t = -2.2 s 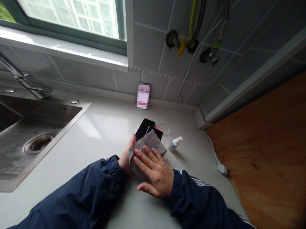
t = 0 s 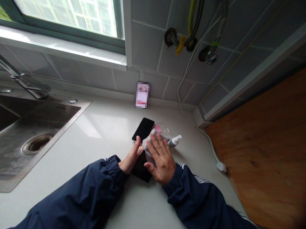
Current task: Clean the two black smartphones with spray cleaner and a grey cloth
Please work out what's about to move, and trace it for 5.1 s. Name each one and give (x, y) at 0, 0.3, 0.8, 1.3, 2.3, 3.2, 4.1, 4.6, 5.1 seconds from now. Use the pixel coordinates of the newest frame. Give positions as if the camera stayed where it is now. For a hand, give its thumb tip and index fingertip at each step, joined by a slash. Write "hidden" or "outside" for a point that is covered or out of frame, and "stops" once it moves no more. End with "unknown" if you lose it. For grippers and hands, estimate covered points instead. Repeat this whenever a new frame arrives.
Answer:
black smartphone: (147, 159) (147, 156) (147, 160) (147, 159) hidden (148, 152) (146, 161) (146, 156) (146, 146)
grey cleaning cloth: (154, 146) (152, 147) (156, 146) (154, 146) (155, 144) (148, 150) (156, 146) (150, 147) (143, 157)
left hand: (142, 135)/(162, 144) (140, 136)/(155, 139) (147, 139)/(163, 144) (144, 137)/(161, 144) unknown
right hand: (145, 165)/(148, 141) (140, 176)/(139, 149) (149, 159)/(153, 138) (146, 163)/(148, 140) (146, 164)/(148, 142) (139, 187)/(135, 160) (149, 161)/(154, 138) (142, 169)/(143, 145) (136, 208)/(130, 174)

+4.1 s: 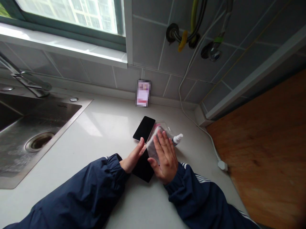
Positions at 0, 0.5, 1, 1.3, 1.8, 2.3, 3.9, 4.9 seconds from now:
black smartphone: (147, 160) (147, 155) (147, 145) (146, 142) (148, 149) (149, 157) (149, 154) (149, 146)
grey cleaning cloth: (157, 144) (152, 146) (145, 156) (142, 154) (149, 146) (154, 145) (151, 145) (145, 159)
left hand: (145, 138)/(161, 142) (138, 133)/(158, 138) (131, 131)/(157, 145) (131, 130)/(159, 139) (135, 134)/(157, 138) (140, 135)/(166, 140) (141, 135)/(158, 139) (132, 131)/(160, 141)
right hand: (150, 159)/(155, 136) (144, 167)/(144, 144) (137, 206)/(132, 173) (135, 202)/(130, 169) (143, 173)/(143, 145) (147, 164)/(149, 139) (144, 167)/(141, 149) (138, 200)/(134, 174)

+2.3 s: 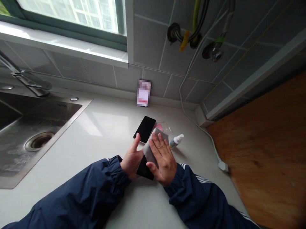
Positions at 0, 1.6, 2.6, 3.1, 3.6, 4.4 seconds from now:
black smartphone: (150, 157) (149, 154) (150, 146) (148, 149) (148, 154) (148, 157)
grey cleaning cloth: (154, 146) (152, 145) (146, 160) (149, 147) (155, 143) (154, 145)
left hand: (141, 135)/(166, 141) (142, 135)/(159, 139) (133, 131)/(161, 141) (134, 131)/(155, 135) (139, 133)/(159, 133) (139, 134)/(159, 136)
right hand: (147, 165)/(150, 140) (145, 168)/(142, 149) (139, 201)/(135, 174) (146, 176)/(141, 152) (149, 160)/(152, 137) (147, 166)/(149, 141)

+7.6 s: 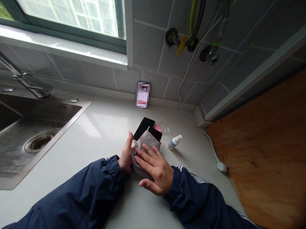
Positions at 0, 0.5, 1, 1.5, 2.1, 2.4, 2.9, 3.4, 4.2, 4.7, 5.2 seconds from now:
black smartphone: hidden (146, 155) (148, 161) (145, 148) (145, 144) (145, 146) (144, 149) (144, 148) (146, 150) stops
grey cleaning cloth: (146, 152) (150, 148) (147, 150) (144, 151) (144, 153) (144, 151) (148, 147) (144, 152) (148, 147) (143, 157) (141, 157)
right hand: (138, 186)/(135, 157) (144, 173)/(143, 146) unknown

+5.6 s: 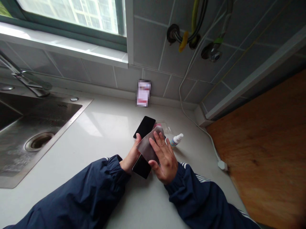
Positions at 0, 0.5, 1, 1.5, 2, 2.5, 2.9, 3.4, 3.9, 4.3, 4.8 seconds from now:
black smartphone: (147, 155) (147, 157) (145, 148) (140, 143) (145, 150) (143, 147) (142, 144) (144, 149) (147, 153) (147, 156) (148, 157)
grey cleaning cloth: (152, 144) (156, 144) (147, 149) (146, 149) (155, 142) (153, 145) (149, 151) (154, 142) (156, 143) (155, 144) (154, 145)
left hand: (141, 135)/(156, 134) (145, 137)/(161, 141) (137, 131)/(154, 134) (138, 131)/(154, 134) (145, 133)/(155, 135) (141, 133)/(152, 134) (137, 132)/(151, 133) (140, 132)/(155, 133) (147, 136)/(159, 137) (150, 138)/(157, 135) (146, 137)/(158, 136)
right hand: (150, 163)/(151, 138) (152, 159)/(156, 136) (146, 172)/(142, 150) (155, 173)/(145, 155) (157, 162)/(158, 137) (157, 163)/(153, 141) (157, 169)/(148, 152) (155, 158)/(157, 137) (154, 154)/(160, 135) (152, 156)/(157, 136) (150, 161)/(154, 138)

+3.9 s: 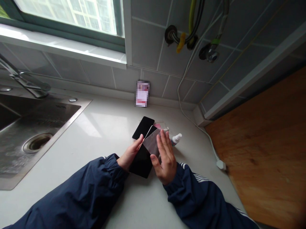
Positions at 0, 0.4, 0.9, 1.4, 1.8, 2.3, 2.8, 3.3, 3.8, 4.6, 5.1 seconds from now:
black smartphone: (146, 153) (146, 156) (147, 157) (147, 154) (146, 148) (146, 145) (144, 144) (146, 145) (147, 153) (145, 158) (142, 149)
grey cleaning cloth: (154, 143) (154, 144) (152, 145) (148, 147) (146, 151) (143, 157) (141, 158) (144, 156) (148, 148) (152, 146) (148, 147)
left hand: (146, 136)/(158, 136) (148, 138)/(156, 135) (145, 137)/(156, 136) (137, 134)/(154, 136) (134, 133)/(155, 141) (133, 132)/(154, 142) (131, 131)/(146, 142) (133, 132)/(148, 146) (139, 135)/(156, 141) (142, 135)/(158, 136) (134, 132)/(155, 136)
right hand: (153, 154)/(159, 135) (151, 156)/(156, 136) (149, 160)/(153, 138) (142, 170)/(141, 147) (139, 182)/(135, 155) (136, 193)/(132, 162) (136, 199)/(130, 172) (138, 186)/(133, 164) (145, 166)/(144, 145) (153, 157)/(154, 137) (151, 167)/(145, 147)

